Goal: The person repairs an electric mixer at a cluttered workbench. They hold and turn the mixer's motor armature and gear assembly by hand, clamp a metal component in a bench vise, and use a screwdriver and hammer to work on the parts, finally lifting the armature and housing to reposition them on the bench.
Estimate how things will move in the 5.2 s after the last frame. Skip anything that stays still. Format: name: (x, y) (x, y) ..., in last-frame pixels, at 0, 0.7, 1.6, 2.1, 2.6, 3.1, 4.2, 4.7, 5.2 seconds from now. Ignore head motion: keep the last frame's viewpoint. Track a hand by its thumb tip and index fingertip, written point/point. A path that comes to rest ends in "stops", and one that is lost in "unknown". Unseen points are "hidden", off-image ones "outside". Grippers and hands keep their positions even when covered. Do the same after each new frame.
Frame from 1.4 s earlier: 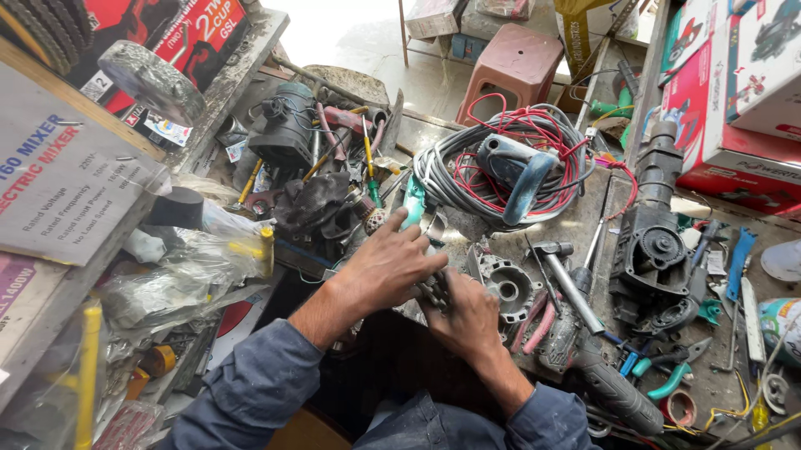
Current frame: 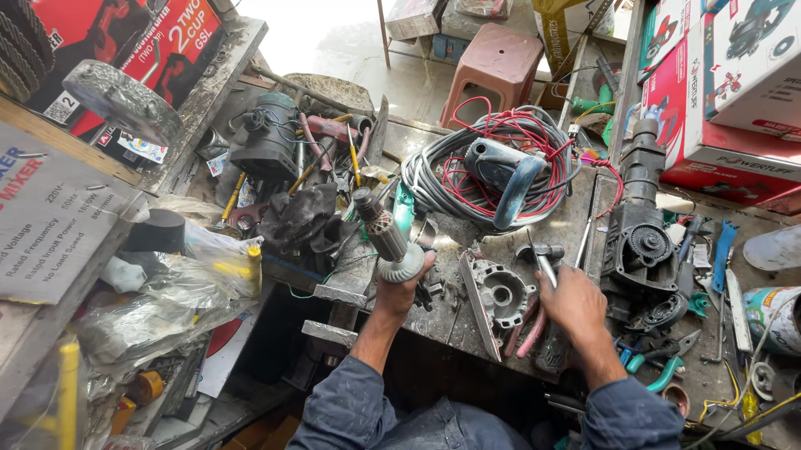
motor armature with white fan: (388, 240) (399, 239) (412, 231) (397, 221) (399, 230) (404, 235) (409, 255) (403, 252) (383, 243)
claw hammer: (548, 269) (569, 235) (479, 290) (515, 271) (557, 273) (562, 290) (578, 266) (616, 299) (573, 275)
aluminium gear housing with flat plate: (496, 297) (496, 297) (496, 297) (496, 297) (496, 297) (496, 297) (496, 297) (496, 297) (474, 302)
left hand: (431, 258)/(424, 258) (442, 261)/(434, 264) (453, 253)/(444, 242) (442, 242)/(435, 244) (442, 253)/(439, 243) (442, 261)/(443, 249) (447, 277)/(439, 270) (443, 273)/(437, 263) (426, 258)/(420, 267)
right hand: (536, 275)/(561, 277) (551, 248)/(575, 239) (490, 295)/(491, 275) (510, 289)/(505, 271) (530, 303)/(523, 295) (537, 312)/(529, 306) (561, 301)/(553, 305) (543, 327)/(546, 293) (560, 299)/(577, 267)

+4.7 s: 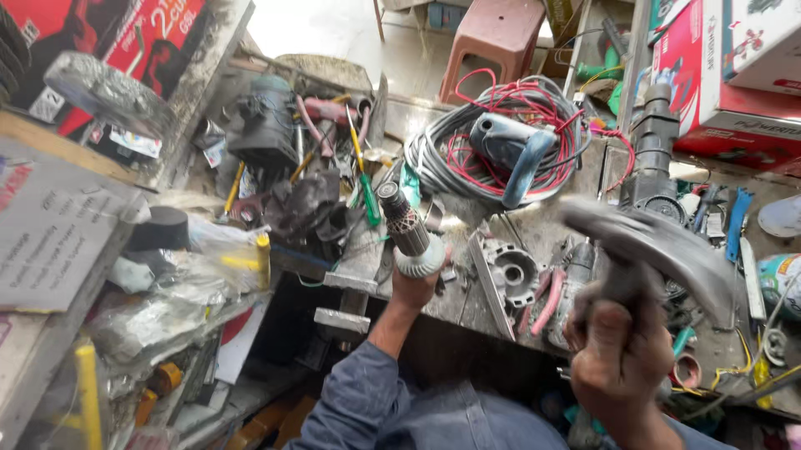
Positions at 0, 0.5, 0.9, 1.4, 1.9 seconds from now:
motor armature with white fan: (409, 235) (388, 227) (394, 226) (384, 229) (382, 228)
claw hammer: (632, 275) (586, 251) (569, 250) (560, 245) (569, 257)
aluminium gear housing with flat plate: (506, 276) (486, 285) (482, 286) (479, 286) (476, 278)
left hand: (451, 255)/(445, 245) (433, 241)/(428, 250) (429, 237)/(427, 256) (425, 245)/(420, 257) (424, 245)/(420, 253)
right hand: (556, 306)/(558, 271) (573, 276)/(589, 243) (563, 270)/(577, 241) (559, 260)/(571, 243) (473, 281)/(510, 245)

